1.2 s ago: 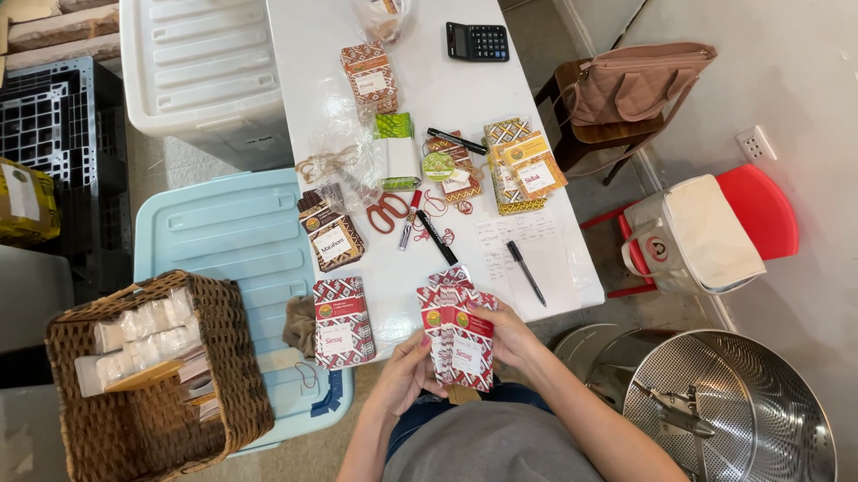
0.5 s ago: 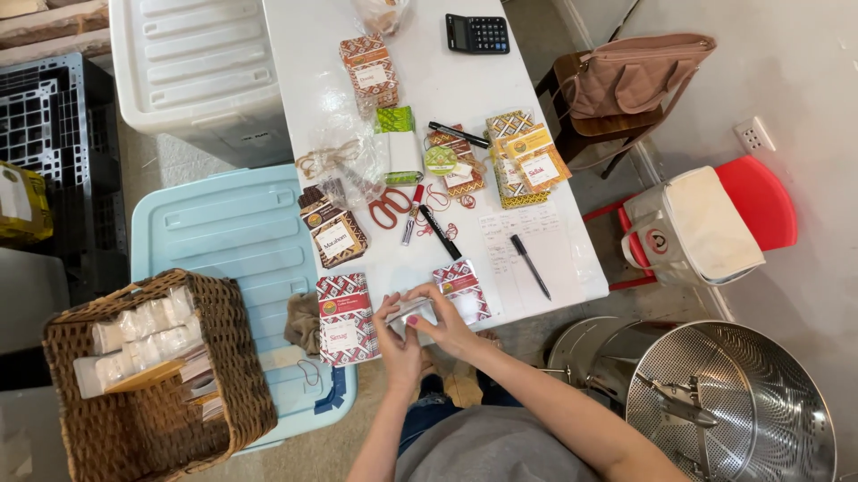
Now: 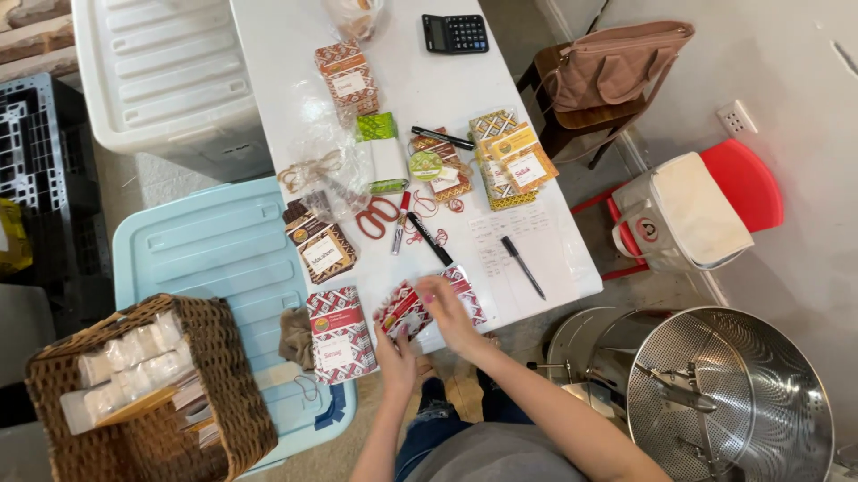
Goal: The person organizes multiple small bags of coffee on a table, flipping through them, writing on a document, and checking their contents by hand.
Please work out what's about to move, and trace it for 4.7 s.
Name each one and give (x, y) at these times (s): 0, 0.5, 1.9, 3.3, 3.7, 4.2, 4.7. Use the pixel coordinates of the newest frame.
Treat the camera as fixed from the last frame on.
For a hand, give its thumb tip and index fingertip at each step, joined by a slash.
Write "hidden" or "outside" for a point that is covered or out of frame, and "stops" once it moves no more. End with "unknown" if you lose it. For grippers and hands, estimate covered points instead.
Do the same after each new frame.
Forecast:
small stack of red patterned coffee bags: (404, 312) (397, 321) (449, 328) (445, 317) (400, 320) (399, 314) (402, 311)
slim dark pen: (523, 268) (519, 260) (493, 310) (523, 310) (525, 311) (558, 236) (550, 231)
left hand: (401, 325)/(391, 314) (398, 330)/(378, 324) (449, 328)/(450, 302) (401, 328)/(410, 308) (399, 320)/(386, 310) (393, 313)/(382, 309) (393, 307)/(383, 305)
right hand: (422, 290)/(416, 283) (519, 280)/(527, 275) (455, 330)/(449, 312) (478, 305)/(475, 298) (503, 300)/(489, 306) (525, 224)/(543, 245) (525, 218)/(526, 239)

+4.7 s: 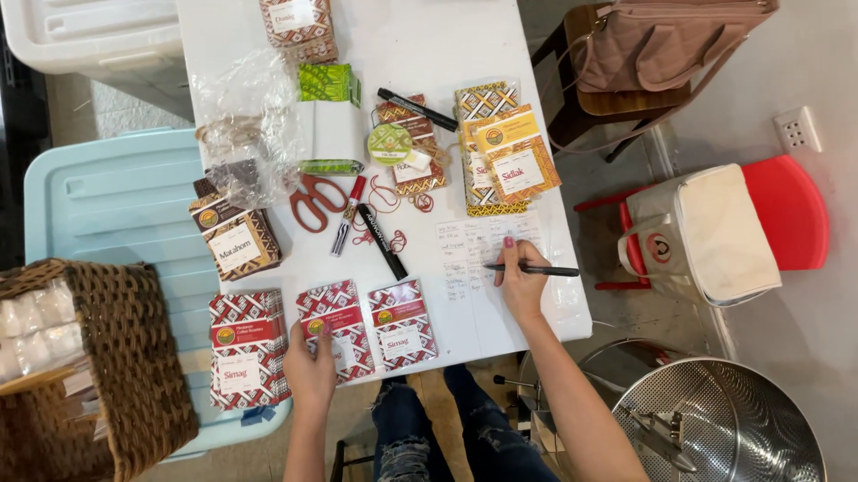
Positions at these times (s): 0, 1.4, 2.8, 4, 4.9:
slim dark pen: (534, 269) (535, 270) (536, 272) (548, 270) (430, 330)
left hand: (324, 326)/(314, 318) (313, 353)/(312, 315) (321, 349)/(309, 317) stops
right hand: (507, 240)/(504, 266) (500, 241)/(515, 272) (510, 241)/(518, 273) (556, 243)/(518, 246) (419, 318)/(432, 313)

